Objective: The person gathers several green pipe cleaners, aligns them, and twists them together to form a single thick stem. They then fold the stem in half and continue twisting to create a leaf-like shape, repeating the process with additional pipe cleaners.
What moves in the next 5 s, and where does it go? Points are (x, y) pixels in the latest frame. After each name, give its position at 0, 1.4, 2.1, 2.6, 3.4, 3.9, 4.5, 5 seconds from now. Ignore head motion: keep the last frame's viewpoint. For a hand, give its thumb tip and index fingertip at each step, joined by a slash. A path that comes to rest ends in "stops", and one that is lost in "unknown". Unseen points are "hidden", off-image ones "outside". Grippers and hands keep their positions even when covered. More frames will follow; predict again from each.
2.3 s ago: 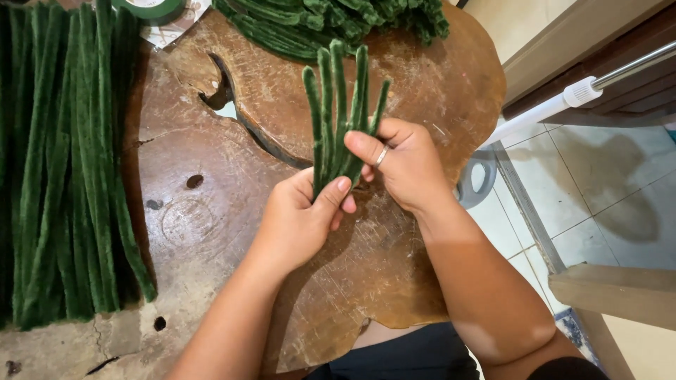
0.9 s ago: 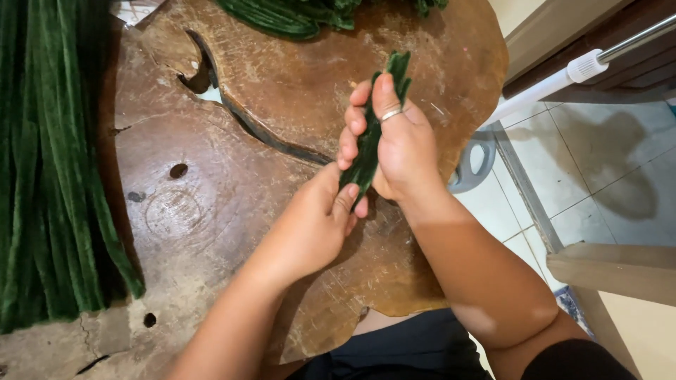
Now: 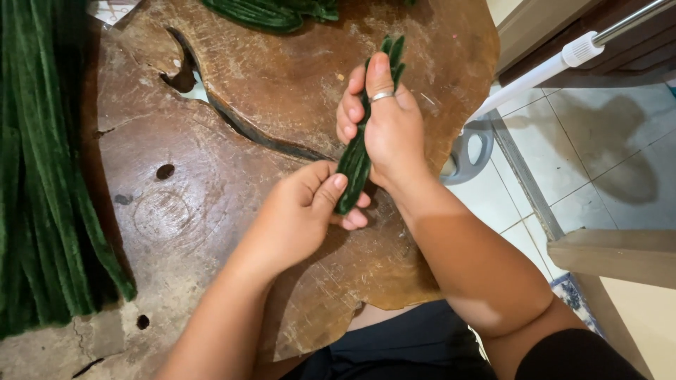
small folded bunch of green pipe cleaners: (367, 132) (313, 127) (306, 125) (312, 123) (327, 125) (335, 127) (318, 120) (339, 136)
left hand: (343, 177)/(358, 192) (317, 146)/(328, 165) (303, 143)/(319, 159) (310, 146)/(322, 159) (316, 153)/(328, 172) (328, 158)/(327, 181) (321, 158)/(322, 186) (335, 172)/(330, 201)
right hand: (381, 55)/(354, 89) (321, 136)/(321, 119) (323, 136)/(318, 111) (321, 135)/(323, 121) (324, 132)/(332, 120) (327, 102)/(336, 114) (322, 135)/(280, 106) (331, 116)/(298, 91)

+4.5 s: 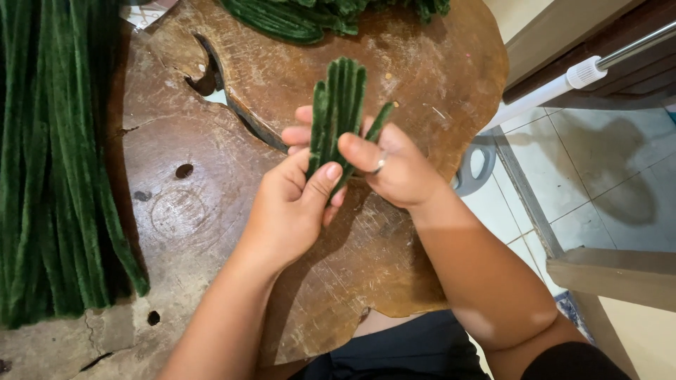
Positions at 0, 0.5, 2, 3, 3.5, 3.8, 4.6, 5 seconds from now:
small folded bunch of green pipe cleaners: (337, 129) (356, 145) (248, 136) (245, 136) (237, 135) (233, 131) (346, 196) (355, 208)
left hand: (338, 165)/(337, 193) (349, 180)/(343, 207) (261, 128)/(275, 124) (264, 131)/(274, 118) (254, 132)/(261, 124) (246, 132)/(255, 124) (360, 208)/(364, 222) (364, 220)/(366, 236)
right hand: (343, 143)/(300, 114) (350, 125)/(318, 100) (314, 194)/(298, 178) (296, 166)/(313, 164) (286, 188)/(300, 169) (289, 192)/(306, 176) (369, 189)/(329, 158) (392, 201)/(344, 169)

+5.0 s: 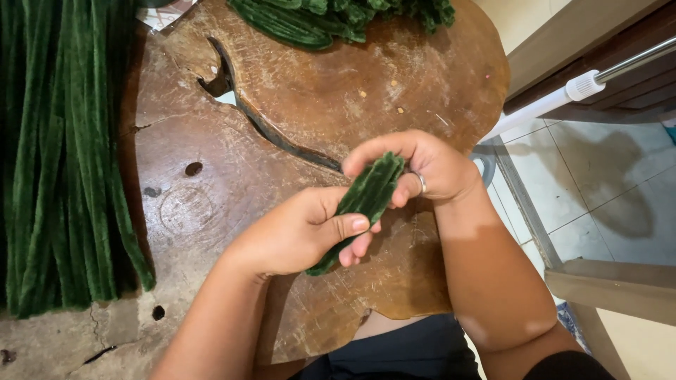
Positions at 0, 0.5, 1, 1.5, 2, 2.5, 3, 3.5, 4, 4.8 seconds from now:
small folded bunch of green pipe cleaners: (359, 209) (357, 205) (352, 209) (352, 204) (346, 219) (341, 219) (335, 209) (337, 209) (339, 207) (316, 179)
left hand: (368, 221)/(369, 237) (366, 218)/(369, 233) (364, 220)/(365, 236) (364, 212)/(373, 219) (359, 191)/(371, 209) (361, 193)/(368, 216) (340, 201)/(357, 223) (336, 205)/(352, 230) (338, 197)/(354, 222) (327, 160)/(338, 185)
right hand: (396, 203)/(349, 171) (389, 191)/(381, 172) (379, 195)/(343, 158) (376, 181)/(367, 173) (370, 188)/(357, 176) (372, 186)/(358, 168) (385, 184)/(358, 140) (378, 174)/(369, 156) (374, 169)/(365, 140) (357, 171)/(356, 174)

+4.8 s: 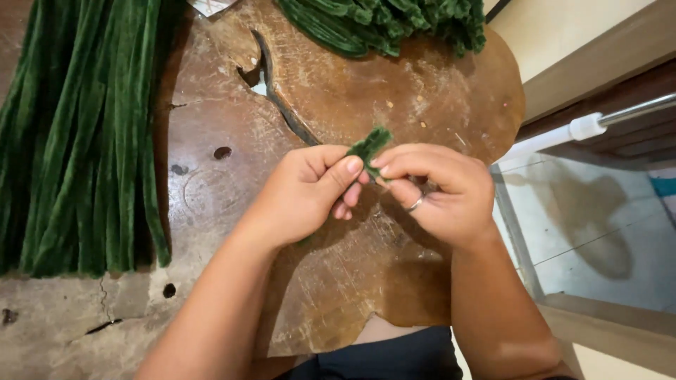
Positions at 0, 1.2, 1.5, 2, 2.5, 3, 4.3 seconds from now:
small folded bunch of green pipe cleaners: (346, 177) (329, 230) (395, 329) (416, 379) (398, 328) (394, 318) (388, 374)
left hand: (359, 161)/(365, 185) (383, 253)/(374, 257) (434, 353)/outside outside (429, 330)/(445, 364) (427, 321)/(417, 358) (429, 366)/outside
right hand: (388, 174)/(387, 177) (418, 220)/(429, 232) (482, 314)/(443, 276) (453, 352)/(455, 340) (451, 295)/(438, 314) (437, 302)/(428, 302) (465, 376)/(435, 347)

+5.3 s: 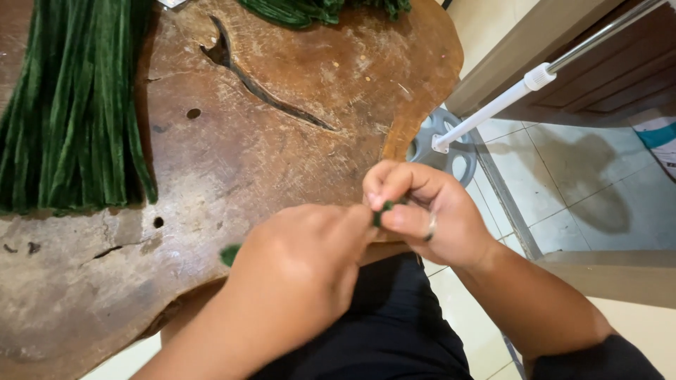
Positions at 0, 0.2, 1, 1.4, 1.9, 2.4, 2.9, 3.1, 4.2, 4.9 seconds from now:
small folded bunch of green pipe cleaners: (312, 230) (330, 241) (328, 251) (320, 244) (273, 212) (253, 35) (245, 43) (247, 51) (317, 49) (324, 62)
left hand: (352, 242)/(356, 240) (373, 235)/(354, 276) (376, 252)/(335, 282) (370, 251)/(351, 266) (369, 243)/(342, 244) (287, 105)/(294, 97) (276, 76)/(297, 77) (283, 81)/(296, 99) (296, 107)/(298, 95) (292, 101)/(301, 92)
right hand: (383, 218)/(386, 211) (384, 237)/(388, 211) (389, 243)/(384, 223) (397, 235)/(383, 215) (379, 227)/(373, 234) (313, 118)/(303, 118) (302, 111)/(298, 119) (301, 109)/(299, 122) (299, 100)/(300, 90) (309, 97)/(312, 85)

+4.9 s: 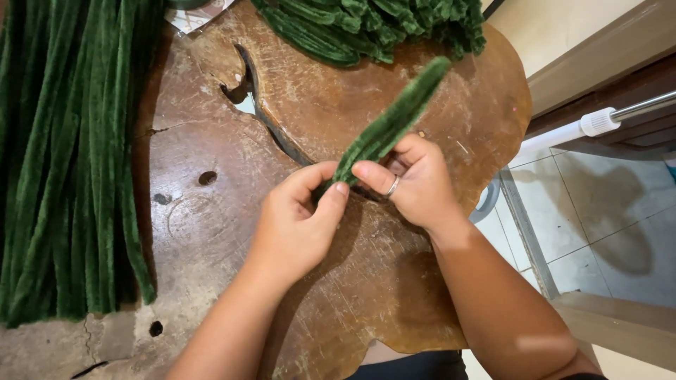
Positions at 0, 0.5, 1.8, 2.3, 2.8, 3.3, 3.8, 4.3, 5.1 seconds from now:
small folded bunch of green pipe cleaners: (384, 129) (376, 155) (378, 141) (367, 149) (365, 155) (402, 152) (390, 165) (384, 151) (421, 168)
left hand: (340, 180)/(352, 167) (339, 194)/(333, 199) (349, 193)/(357, 206) (354, 190)/(364, 215) (351, 185)/(367, 206) (366, 201)/(375, 212) (385, 217)/(385, 221) (370, 206)/(361, 222) (400, 230)/(372, 251)
right hand: (358, 168)/(361, 150) (337, 174)/(344, 163) (351, 162)/(355, 135) (354, 161)/(356, 147) (354, 170)/(338, 133) (404, 128)/(387, 116) (412, 122)/(374, 117) (381, 152)/(359, 144) (438, 117)/(414, 138)

